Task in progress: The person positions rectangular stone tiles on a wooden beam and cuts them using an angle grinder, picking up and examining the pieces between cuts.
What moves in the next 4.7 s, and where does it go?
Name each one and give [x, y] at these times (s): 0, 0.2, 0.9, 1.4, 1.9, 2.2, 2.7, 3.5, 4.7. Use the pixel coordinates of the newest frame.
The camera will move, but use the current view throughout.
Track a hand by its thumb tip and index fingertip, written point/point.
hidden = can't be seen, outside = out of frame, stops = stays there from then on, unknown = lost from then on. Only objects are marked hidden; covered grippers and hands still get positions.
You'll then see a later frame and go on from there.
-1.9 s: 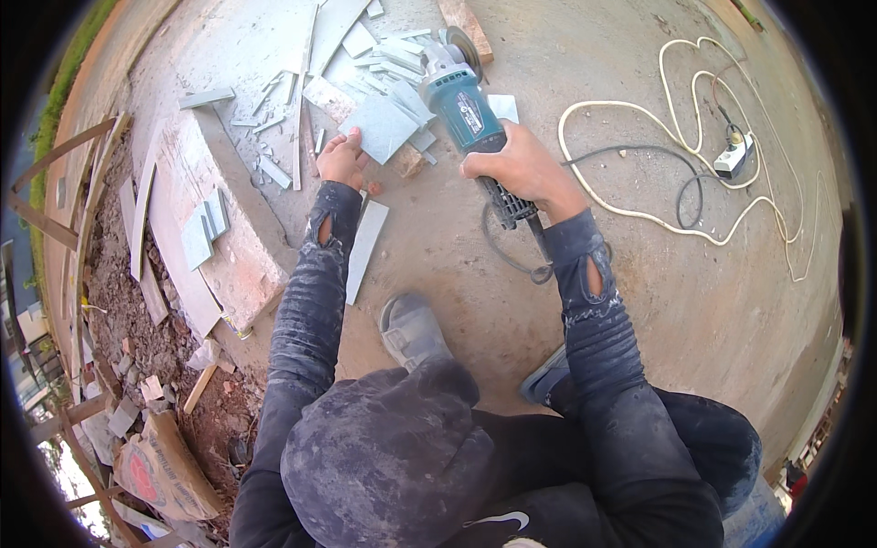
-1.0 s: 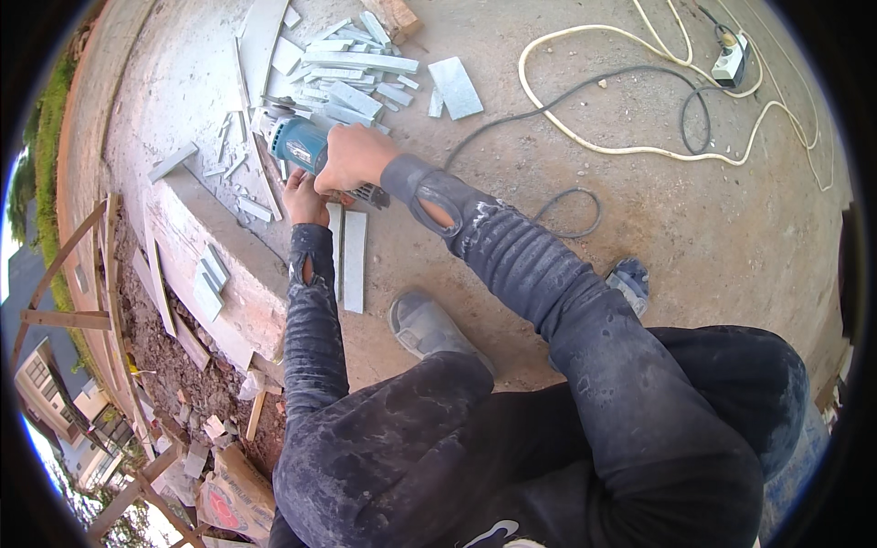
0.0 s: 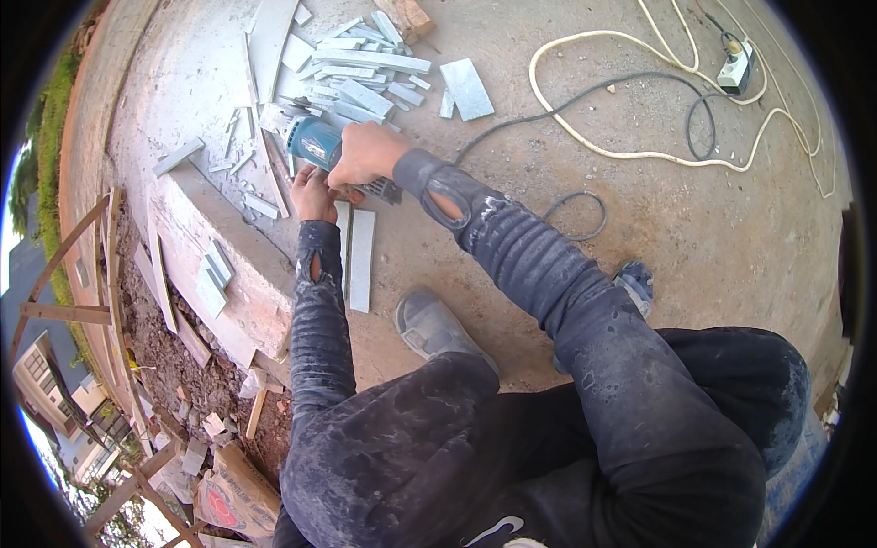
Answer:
teal angle grinder: [318, 142] [321, 144] [353, 157] [387, 168] [404, 115] [409, 107] [412, 109] [420, 95] [388, 126]
square grey-blue stone tile: hidden hidden [314, 155] [325, 152] [271, 324] stops
square grey-blue stone tile: [222, 258] [222, 258] [222, 258] [222, 258] [222, 258] [222, 258] [225, 254] [242, 193] [342, 143]
left hand: [319, 165]/[317, 161] [318, 166]/[317, 161] [323, 165]/[319, 162] [327, 156]/[322, 156] [264, 324]/[263, 315] [262, 322]/[254, 321] [238, 274]/[215, 233] [223, 179]/[226, 177] [339, 156]/[334, 155]
right hand: [344, 184]/[363, 163] [348, 187]/[365, 165] [382, 200]/[400, 170] [412, 211]/[428, 179] [429, 162]/[436, 146] [434, 153]/[443, 137] [437, 159]/[449, 147] [438, 147]/[450, 135] [404, 174]/[422, 147]

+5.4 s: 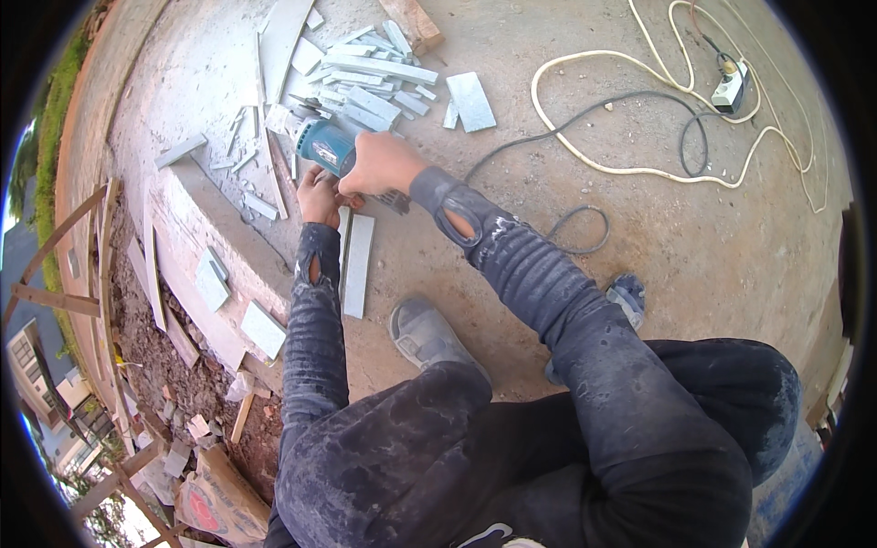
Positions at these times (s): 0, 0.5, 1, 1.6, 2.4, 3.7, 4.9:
teal angle grinder: [329, 147] [328, 148] [336, 150] [360, 162] [386, 175] [370, 172] [372, 171]
right hand: [361, 190]/[371, 170] [361, 190]/[372, 173] [371, 196]/[380, 176] [383, 206]/[400, 176] [408, 219]/[424, 191] [391, 217]/[408, 186] [395, 220]/[412, 189]

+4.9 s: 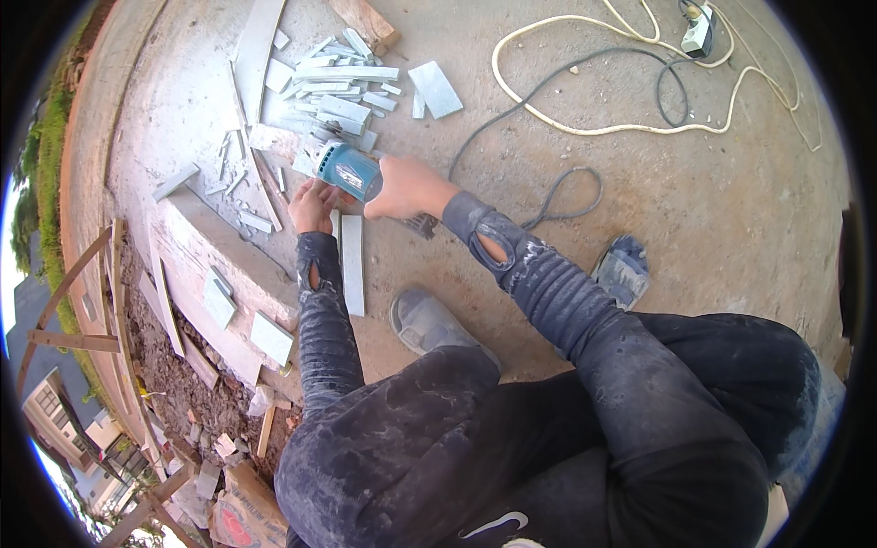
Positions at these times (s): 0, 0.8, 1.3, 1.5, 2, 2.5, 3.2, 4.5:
teal angle grinder: [351, 171] [358, 118] [383, 91] [412, 47] outside outside outside [386, 0]
square grey-blue stone tile: [271, 337] [271, 337] [271, 337] [271, 337] [271, 337] [271, 337] [254, 337] [218, 291]
left hand: [317, 179]/[319, 176] [463, 201]/[426, 168] [466, 187]/[447, 164] [402, 223]/[399, 212] [349, 292]/[348, 285] [314, 321]/[303, 324] [271, 326]/[245, 352] [224, 286]/[213, 290]
right hand: [378, 213]/[393, 183] [389, 147]/[402, 130] [414, 123]/[425, 116] [432, 78]/[455, 73] outside outside outside [327, 171]/[319, 119]

